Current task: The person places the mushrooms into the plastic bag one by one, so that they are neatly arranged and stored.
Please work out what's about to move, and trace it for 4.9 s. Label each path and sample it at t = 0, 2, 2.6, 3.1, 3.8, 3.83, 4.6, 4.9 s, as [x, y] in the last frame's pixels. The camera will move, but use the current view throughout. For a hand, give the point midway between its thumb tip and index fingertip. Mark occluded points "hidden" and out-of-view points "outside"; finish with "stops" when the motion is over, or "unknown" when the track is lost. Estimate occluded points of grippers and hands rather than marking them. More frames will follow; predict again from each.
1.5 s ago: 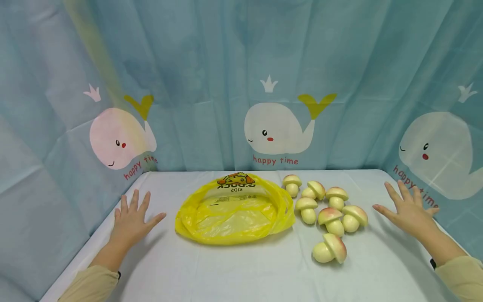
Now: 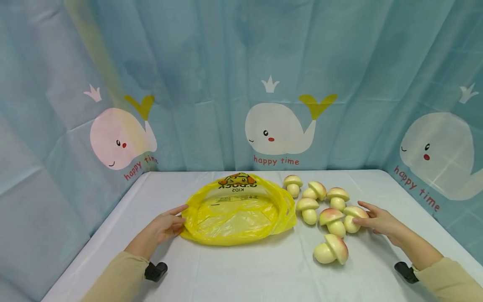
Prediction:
cream toy mushroom: [355, 219] [346, 181] [306, 181] [283, 180] [255, 184] [254, 184] [230, 193] [222, 202]
right hand: [354, 211] [344, 177] [299, 176] [276, 175] [249, 186] [247, 186] [224, 196] [214, 203]

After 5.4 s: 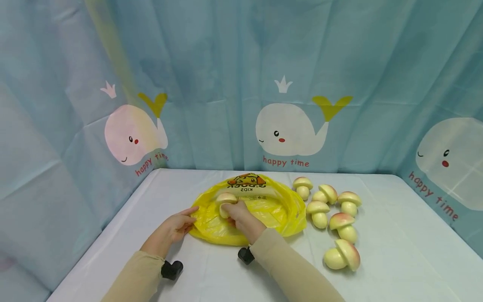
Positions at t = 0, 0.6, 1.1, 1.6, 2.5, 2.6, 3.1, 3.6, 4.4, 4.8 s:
right hand: [223, 207] [222, 201] [220, 207] [219, 207] [221, 204] [222, 203] [240, 189] [270, 183] [298, 207] [311, 238]

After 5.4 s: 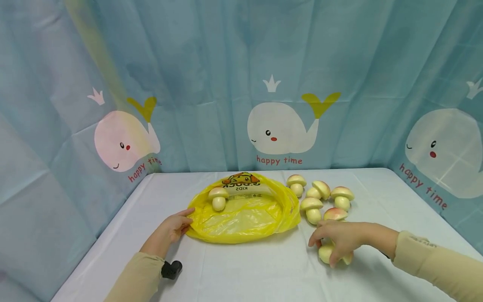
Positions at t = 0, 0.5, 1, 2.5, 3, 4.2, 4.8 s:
cream toy mushroom with pink cap: [335, 253] [338, 253] [323, 249] [284, 196] [277, 189] [258, 190] [246, 189]
right hand: [317, 260] [318, 260] [305, 242] [287, 194] [280, 190] [259, 189] [246, 188]

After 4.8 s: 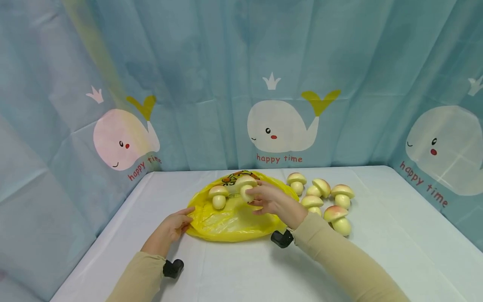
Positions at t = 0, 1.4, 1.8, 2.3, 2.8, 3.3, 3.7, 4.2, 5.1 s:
cream toy mushroom with pink cap: [246, 187] [239, 193] stops
right hand: [246, 186] [241, 190] [239, 188] [236, 190] [238, 191] [243, 186] [251, 177] [282, 166] [312, 181]

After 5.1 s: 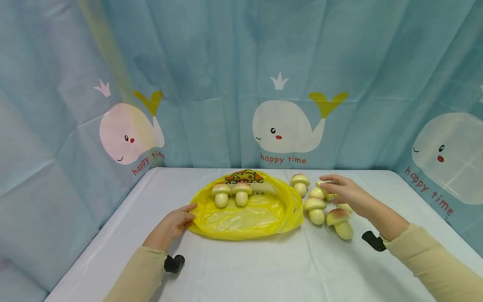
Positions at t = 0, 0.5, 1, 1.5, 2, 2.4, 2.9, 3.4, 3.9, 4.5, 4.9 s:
cream toy mushroom with pink cap: [340, 223] [340, 223] [340, 223] [340, 223] [342, 223] [340, 220] [336, 210] [324, 195] [303, 185] [275, 188] [265, 191]
right hand: [316, 183] [331, 200] [335, 213] [333, 216] [333, 218] [331, 215] [329, 204] [319, 192] [298, 186] [271, 192] [262, 197]

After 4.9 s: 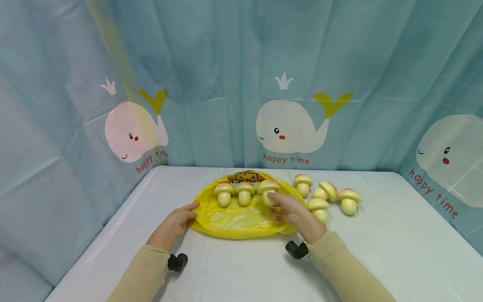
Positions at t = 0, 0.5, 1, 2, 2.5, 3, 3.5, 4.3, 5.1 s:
right hand: [265, 196] [264, 199] [263, 202] [262, 198] [264, 198] [270, 199] [291, 192] [314, 194] [315, 203]

